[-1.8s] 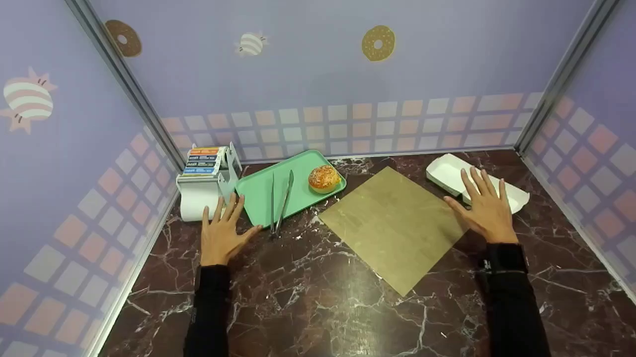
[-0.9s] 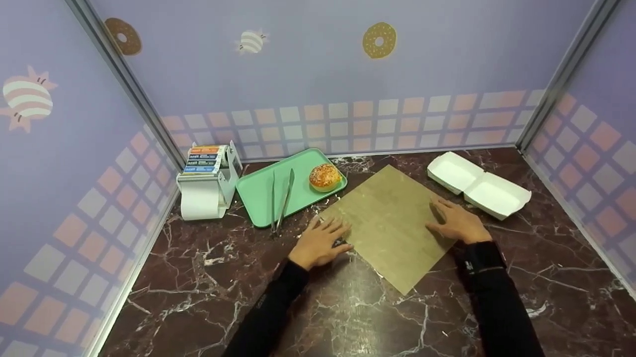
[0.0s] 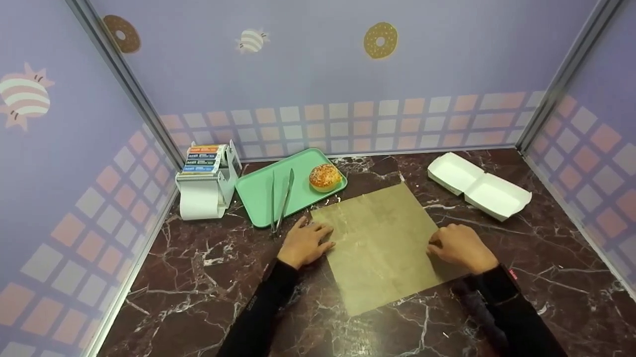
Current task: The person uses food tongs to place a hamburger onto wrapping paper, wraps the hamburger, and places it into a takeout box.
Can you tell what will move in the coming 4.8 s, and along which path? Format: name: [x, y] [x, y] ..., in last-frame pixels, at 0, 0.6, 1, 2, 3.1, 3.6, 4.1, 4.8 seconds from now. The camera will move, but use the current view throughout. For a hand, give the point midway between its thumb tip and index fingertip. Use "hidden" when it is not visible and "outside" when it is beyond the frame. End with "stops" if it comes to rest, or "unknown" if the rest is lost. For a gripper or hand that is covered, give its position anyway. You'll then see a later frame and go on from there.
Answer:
brown wrapping paper: [383, 245] [372, 262] stops
left hand: [330, 231] [325, 234] [321, 240] [321, 240] [320, 240] [320, 239] [320, 237] [278, 200]
right hand: [426, 245] [417, 277] [417, 280] [423, 278] stops

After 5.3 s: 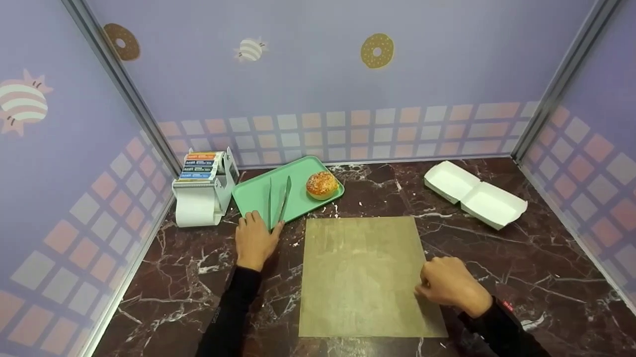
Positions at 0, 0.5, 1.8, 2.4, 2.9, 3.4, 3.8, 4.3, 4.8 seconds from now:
metal food tongs: [277, 208] [276, 208] [295, 181] [385, 208] [390, 203] [431, 186] [433, 191] [379, 184] [350, 189]
left hand: [266, 214] [270, 222] [287, 207] [356, 240] [357, 241] [321, 280] [317, 285] [318, 285] unknown
right hand: [421, 286] [418, 285] [415, 202] [366, 208] [376, 200] [426, 181] [428, 188] [376, 185] [345, 182]

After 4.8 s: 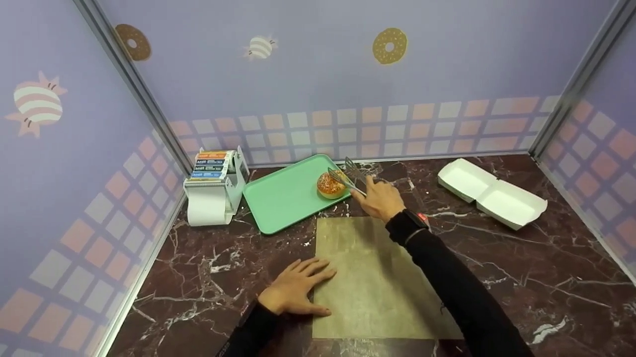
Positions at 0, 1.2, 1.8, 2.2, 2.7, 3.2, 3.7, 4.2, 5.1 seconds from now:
metal food tongs: [362, 187] [357, 192] [358, 193] [360, 193] [369, 193] [369, 194] [404, 211] [429, 264] [433, 269]
sesame bun hamburger: [332, 184] [332, 184] [332, 184] [332, 184] [337, 184] [336, 185] [363, 200] [377, 254] [380, 264]
right hand: [357, 181] [354, 187] [353, 194] [354, 194] [364, 195] [364, 196] [399, 216] [426, 267] [434, 273]

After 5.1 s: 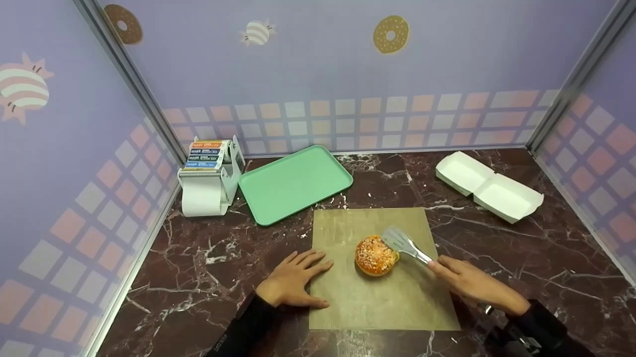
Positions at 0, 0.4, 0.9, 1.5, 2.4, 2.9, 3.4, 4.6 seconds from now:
metal food tongs: [429, 262] [444, 213] [480, 162] [475, 170] [404, 197] [391, 205] [337, 176] [274, 203]
left hand: [327, 277] [327, 277] [327, 277] [327, 274] [368, 238] [370, 243] [323, 214] [261, 218]
right hand: [431, 266] [441, 220] [470, 168] [468, 169] [387, 200] [371, 222] [392, 204] [415, 219]

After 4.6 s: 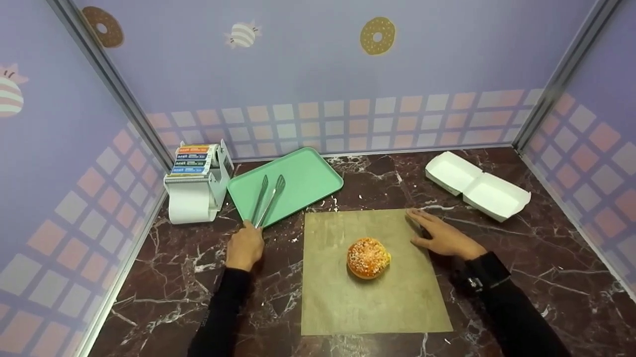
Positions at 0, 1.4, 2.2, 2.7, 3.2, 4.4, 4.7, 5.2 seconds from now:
brown wrapping paper: [369, 269] [369, 269] [369, 269] [368, 268] [374, 274] [384, 274] stops
left hand: [251, 224] [316, 239] [320, 240] [324, 228] [344, 238] [370, 279] stops
right hand: [406, 220] [406, 220] [407, 221] [407, 219] [407, 219] [411, 231] [431, 264] [416, 270]

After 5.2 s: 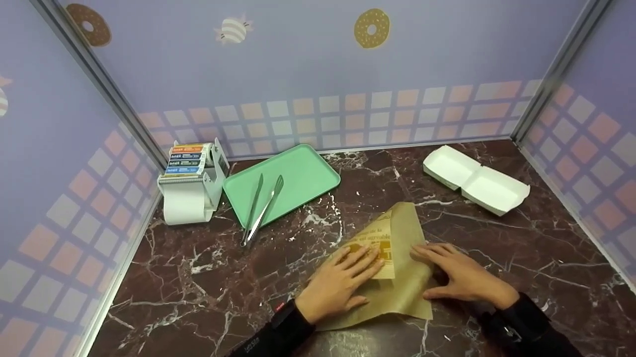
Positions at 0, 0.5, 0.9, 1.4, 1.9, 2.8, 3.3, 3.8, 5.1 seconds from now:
brown wrapping paper: [383, 270] [383, 270] [382, 269] [366, 264] [368, 264] [363, 257] stops
left hand: [373, 278] [377, 279] [378, 281] [366, 281] [367, 280] [365, 280] [361, 281] [357, 256] [346, 243]
right hand: [414, 267] [418, 273] [412, 270] [375, 242] [364, 230] [360, 222] [351, 223] stops

